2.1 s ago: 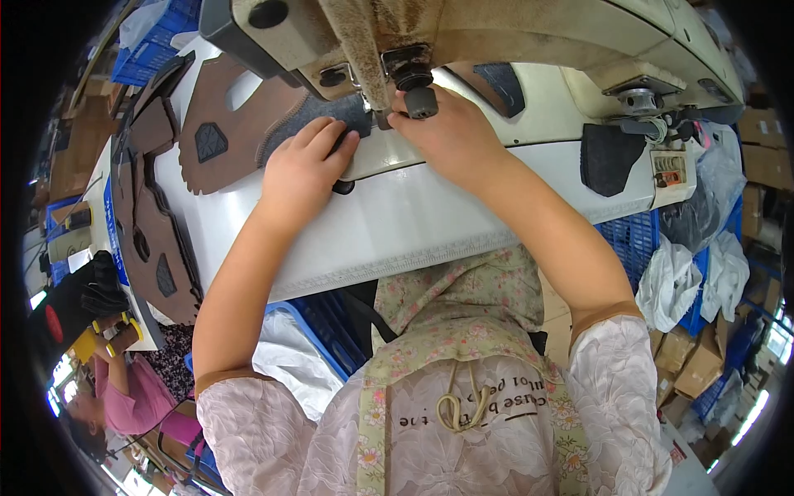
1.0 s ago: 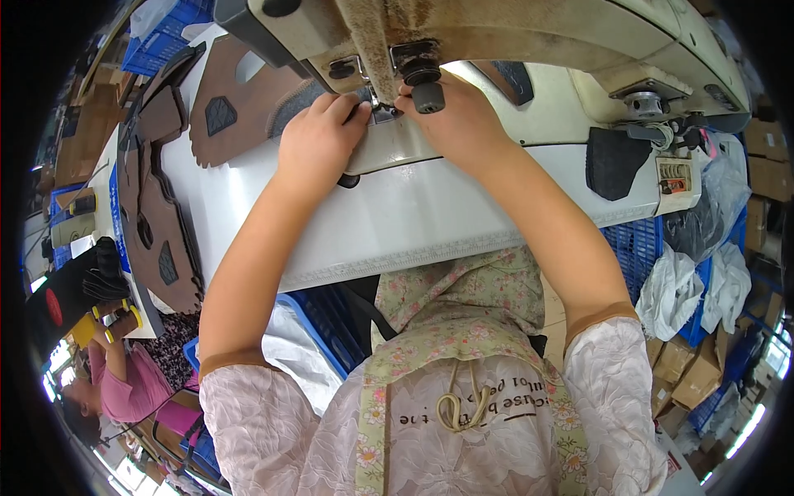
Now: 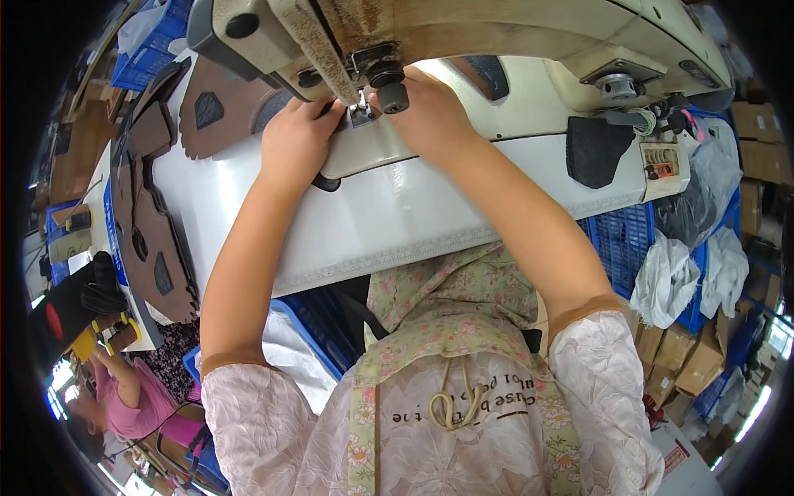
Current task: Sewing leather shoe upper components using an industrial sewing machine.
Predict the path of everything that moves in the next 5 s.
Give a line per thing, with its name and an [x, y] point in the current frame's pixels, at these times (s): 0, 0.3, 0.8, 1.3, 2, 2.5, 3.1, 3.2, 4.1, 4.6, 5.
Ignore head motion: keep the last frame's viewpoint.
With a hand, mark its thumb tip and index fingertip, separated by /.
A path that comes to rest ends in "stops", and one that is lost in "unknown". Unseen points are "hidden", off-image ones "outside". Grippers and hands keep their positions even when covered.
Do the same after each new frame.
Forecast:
brown leather shoe upper with black patches: [242, 102] [242, 102] [241, 103] [241, 102] [235, 97] [221, 128] [222, 121] [215, 126] [250, 125] [244, 123] [227, 129]
orange thread snips: [660, 169] [660, 169] [660, 169] [660, 169] [660, 169] [653, 165] [655, 171] [658, 171] [258, 173] [347, 192] [317, 143]
left hand: [327, 118]/[343, 103] [323, 122]/[343, 105] [324, 121]/[345, 104] [320, 121]/[343, 104] [318, 123]/[342, 99] [292, 134]/[309, 111] [294, 128]/[312, 100] [292, 133]/[309, 101] [359, 120]/[345, 94] [311, 109]/[313, 88] [285, 99]/[280, 82]
right hand: [383, 102]/[381, 102] [381, 101]/[383, 105] [380, 101]/[384, 104] [406, 107]/[403, 109] [718, 57]/[713, 64] [658, 158]/[655, 148] [652, 177]/[650, 169] [650, 172]/[650, 165] [273, 159]/[343, 42] [347, 171]/[333, 125] [316, 104]/[302, 125]

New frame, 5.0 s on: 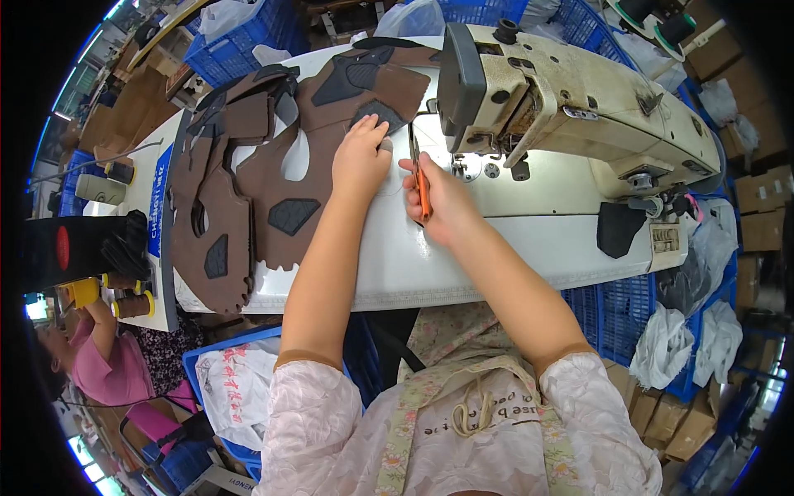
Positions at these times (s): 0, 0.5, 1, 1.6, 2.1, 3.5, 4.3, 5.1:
brown leather shoe upper with black patches: [325, 146] [325, 142] [329, 138] [308, 152] [278, 142] [285, 131] [344, 126] [341, 129]
orange thread snips: [422, 186] [415, 158] [425, 237] [662, 247] hidden hidden hidden hidden
left hand: [386, 140]/[384, 123] [386, 146]/[384, 123] [384, 144]/[383, 129] [369, 147]/[366, 135] [347, 125]/[344, 112] [336, 121]/[336, 107] [408, 139]/[412, 133] [425, 156]/[407, 121]
right hand: [422, 153]/[400, 167] [421, 134]/[400, 140] [410, 210]/[400, 223] [655, 252]/[654, 239] [572, 389]/[572, 384] [520, 420]/[524, 420] [560, 301]/[561, 299] [474, 244]/[472, 244]

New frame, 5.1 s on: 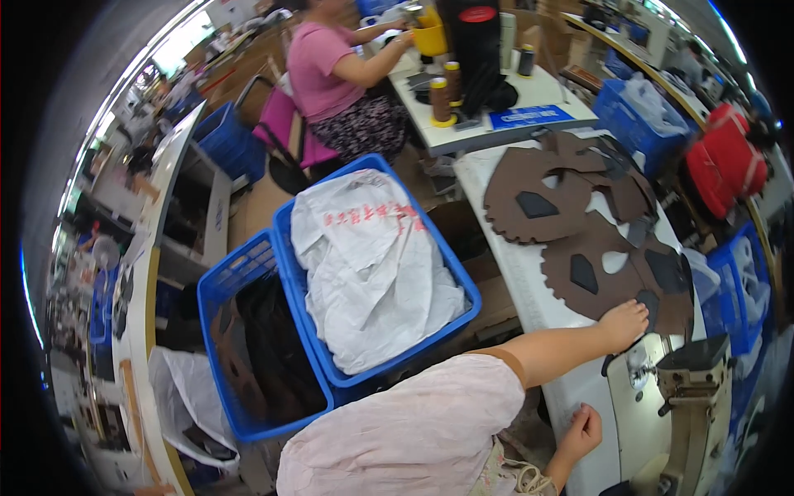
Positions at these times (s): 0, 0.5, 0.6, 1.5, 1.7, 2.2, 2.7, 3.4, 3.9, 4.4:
brown leather shoe upper with black patches: [627, 273] [631, 274] [623, 276] [608, 265] [617, 276] [605, 261] [609, 265] [694, 206] [636, 279] [542, 458]
black leather lining piece: outside outside outside outside outside outside outside outside [661, 353] [581, 473]
left hand: [624, 345]/[644, 321] [636, 337]/[643, 326] [628, 340]/[633, 332] [619, 303]/[632, 304] [622, 311]/[635, 311] [619, 299]/[619, 293] [620, 304]/[624, 297] [664, 193]/[655, 186] [599, 393]/[636, 355] [589, 381]/[618, 371]
right hand: [583, 408]/[580, 407] [589, 412]/[585, 410] [587, 416]/[583, 414] outside outside outside outside outside [630, 370]/[634, 341] [575, 470]/[570, 477]

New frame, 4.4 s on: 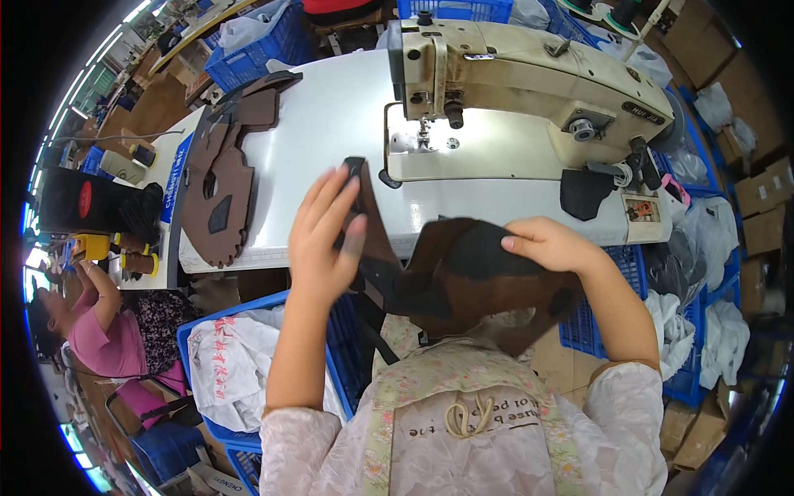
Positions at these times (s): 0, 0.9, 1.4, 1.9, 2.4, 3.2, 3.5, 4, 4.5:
brown leather shoe upper with black patches: [453, 291] [447, 259] [447, 263] [447, 262] [439, 259] [432, 246] [430, 245] stops
black leather lining piece: [486, 252] [451, 175] [446, 169] [446, 167] [445, 158] stops
left hand: [362, 224]/[357, 187] [421, 189]/[421, 161] [419, 189]/[429, 160] [419, 189]/[432, 163] [416, 188]/[430, 163] [407, 182]/[427, 154] stops
right hand: [503, 245]/[516, 249] [454, 197]/[459, 185] [455, 195]/[451, 176] [450, 198]/[446, 182] [446, 197]/[443, 180] [443, 187]/[441, 171] stops

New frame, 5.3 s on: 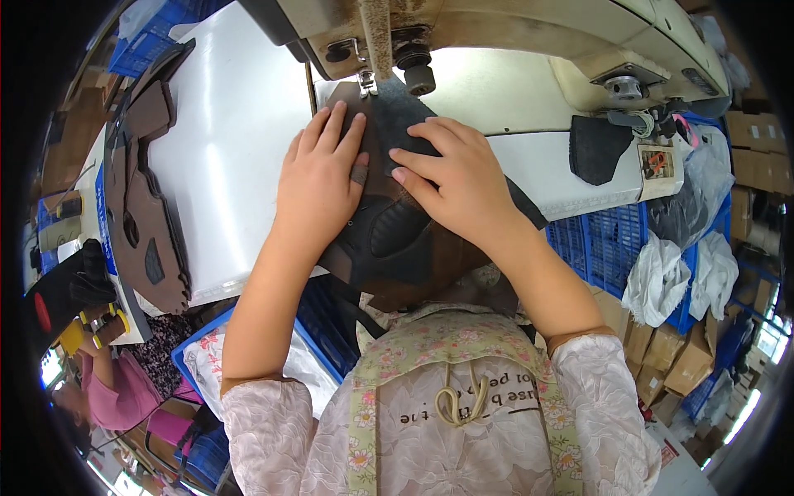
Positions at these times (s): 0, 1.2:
brown leather shoe upper with black patches: [397, 236] [395, 217]
left hand: [355, 154]/[359, 117] [349, 139]/[345, 99]

